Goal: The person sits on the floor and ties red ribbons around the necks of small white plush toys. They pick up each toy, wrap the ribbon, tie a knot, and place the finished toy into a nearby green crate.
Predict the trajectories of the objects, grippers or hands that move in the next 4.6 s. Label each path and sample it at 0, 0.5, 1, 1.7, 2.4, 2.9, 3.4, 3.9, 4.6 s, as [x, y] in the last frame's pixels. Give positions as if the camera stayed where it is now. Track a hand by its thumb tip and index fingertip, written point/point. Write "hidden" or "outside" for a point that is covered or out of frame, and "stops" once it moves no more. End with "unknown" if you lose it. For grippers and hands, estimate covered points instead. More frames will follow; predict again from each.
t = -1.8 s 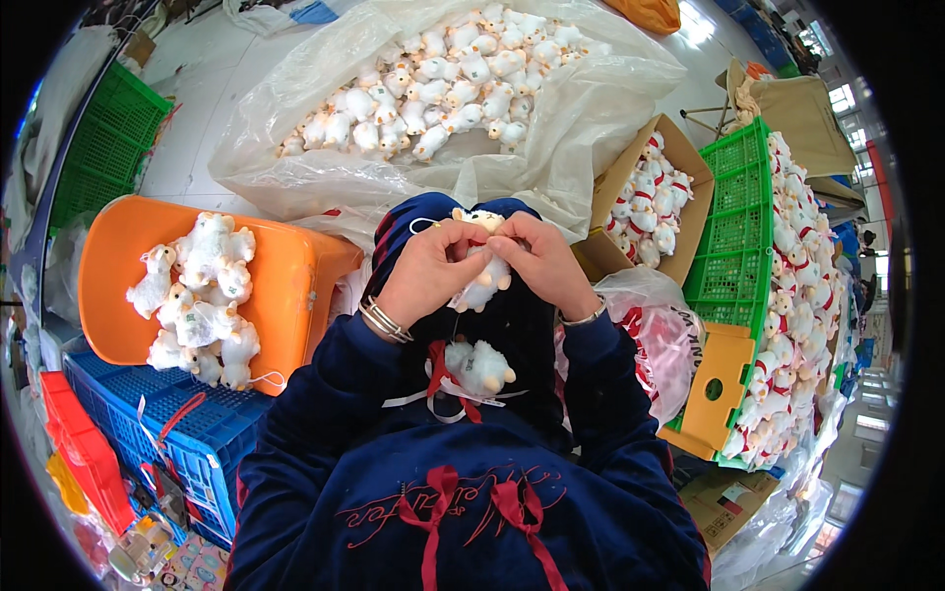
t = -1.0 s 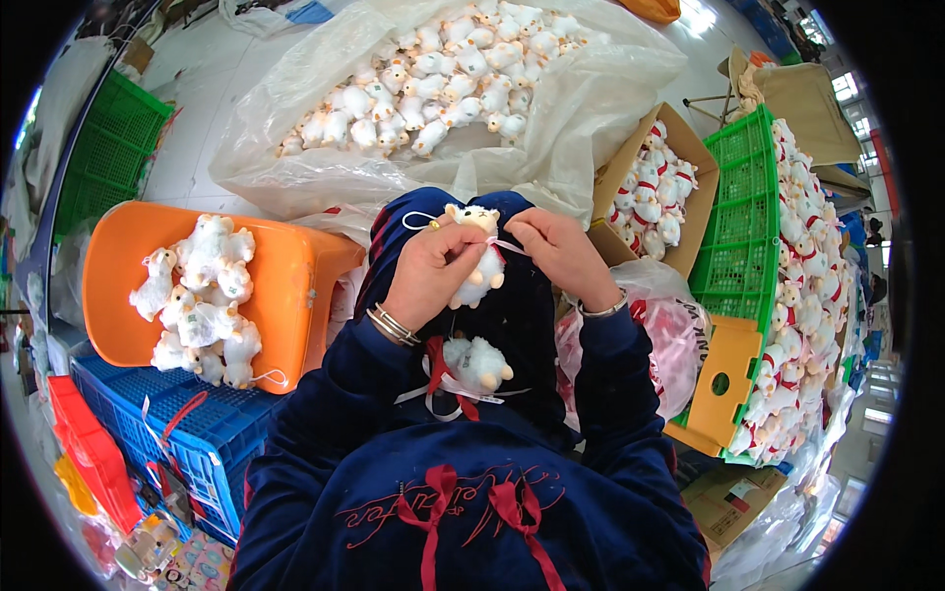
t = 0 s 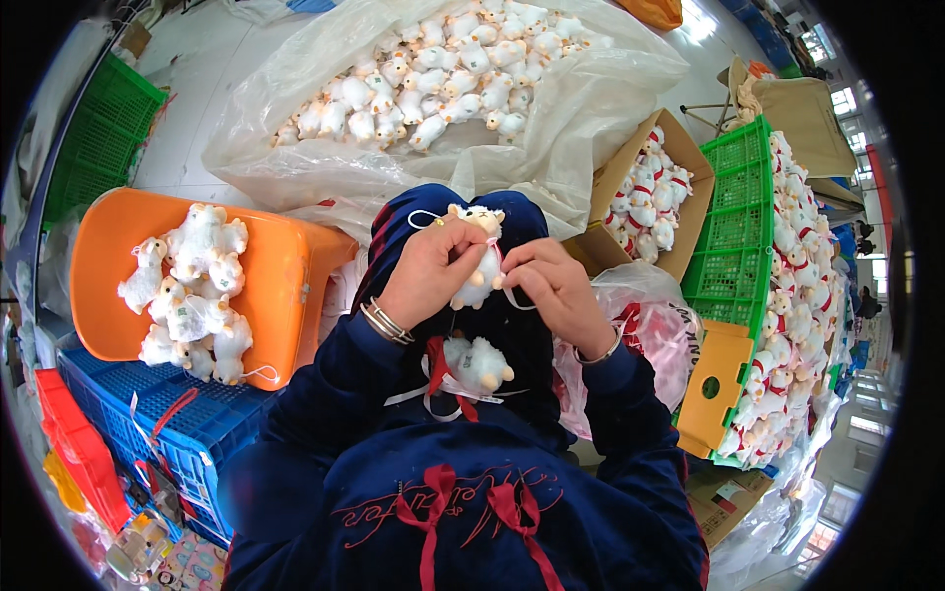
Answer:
right hand: [509, 280]/[509, 277] [500, 261]/[501, 258] [506, 244]/[502, 235] [497, 226]/[501, 230] [508, 244]/[504, 242] [512, 245]/[506, 245] stops

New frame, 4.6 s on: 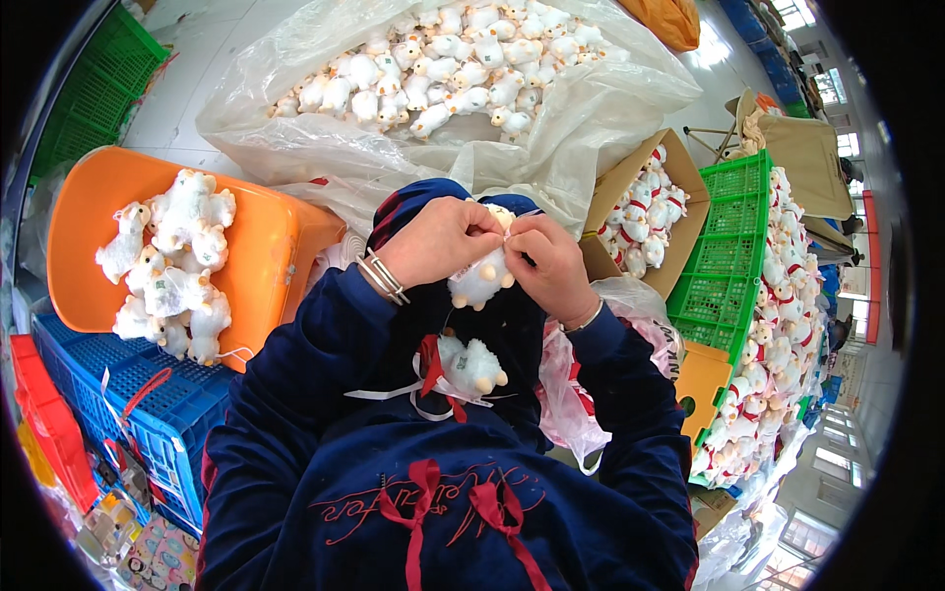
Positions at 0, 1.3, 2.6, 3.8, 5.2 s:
red and pale pink neck ribbon: [505, 239] [499, 243] [498, 246] [494, 240] [473, 242]
left hand: [496, 241]/[493, 240] [488, 247]/[487, 241] [482, 234]/[461, 240] [481, 227]/[469, 235] [463, 222]/[446, 243]
right hand: [507, 251]/[515, 247] [502, 255]/[509, 249] [534, 234]/[521, 228] [516, 237]/[516, 233] [489, 244]/[488, 252]

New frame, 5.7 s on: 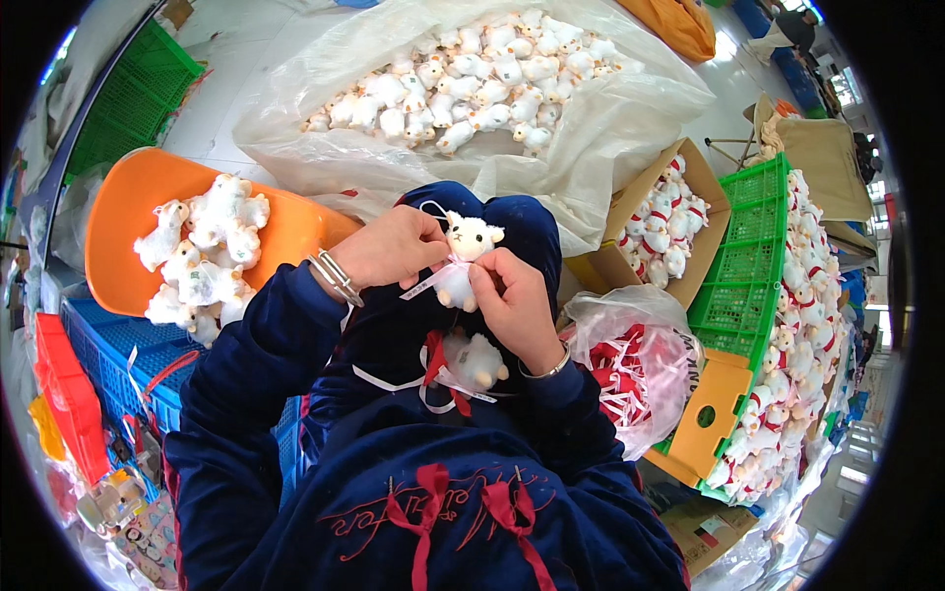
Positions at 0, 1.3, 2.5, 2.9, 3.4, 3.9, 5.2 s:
small white plush lamb: [464, 262] [482, 262] [498, 268] [495, 266] [497, 264] [496, 260] [488, 260]
red and pale pink neck ribbon: [456, 264] [489, 265] [500, 272] [499, 270] [501, 271] [504, 268] [493, 264]
left hand: [452, 250]/[442, 261] [477, 264]/[463, 253] [497, 281]/[479, 273] [493, 267]/[477, 269] [490, 266]/[476, 269] [492, 259]/[477, 263] [486, 258]/[475, 243]
right hand: [474, 271]/[476, 274] [511, 260]/[504, 271] [515, 269]/[517, 274] [509, 265]/[508, 272] [517, 262]/[510, 270] [518, 278]/[515, 262] [508, 258]/[499, 271]

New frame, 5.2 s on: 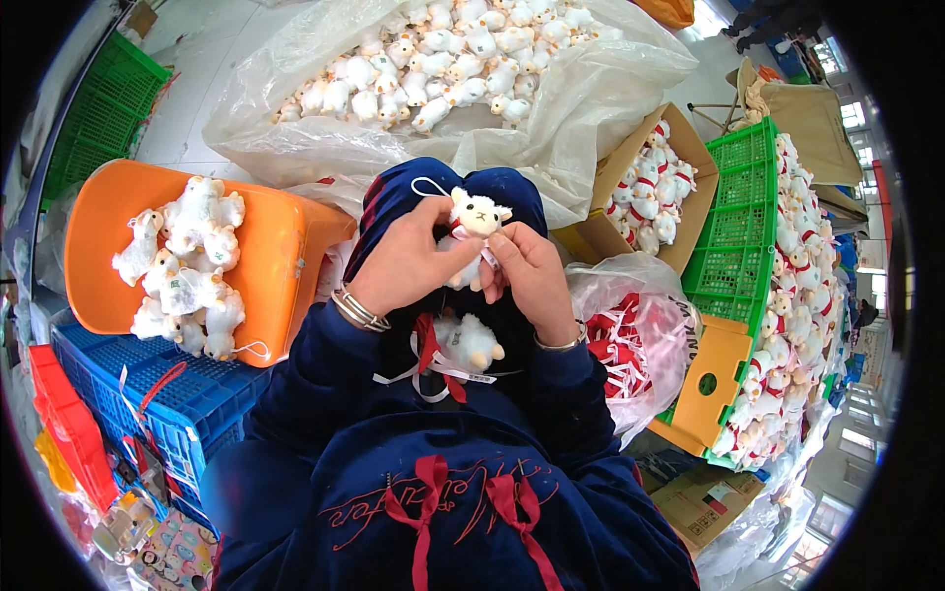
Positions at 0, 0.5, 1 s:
left hand: [470, 237]/[457, 221] [460, 248]/[456, 226] [449, 238]/[449, 228]

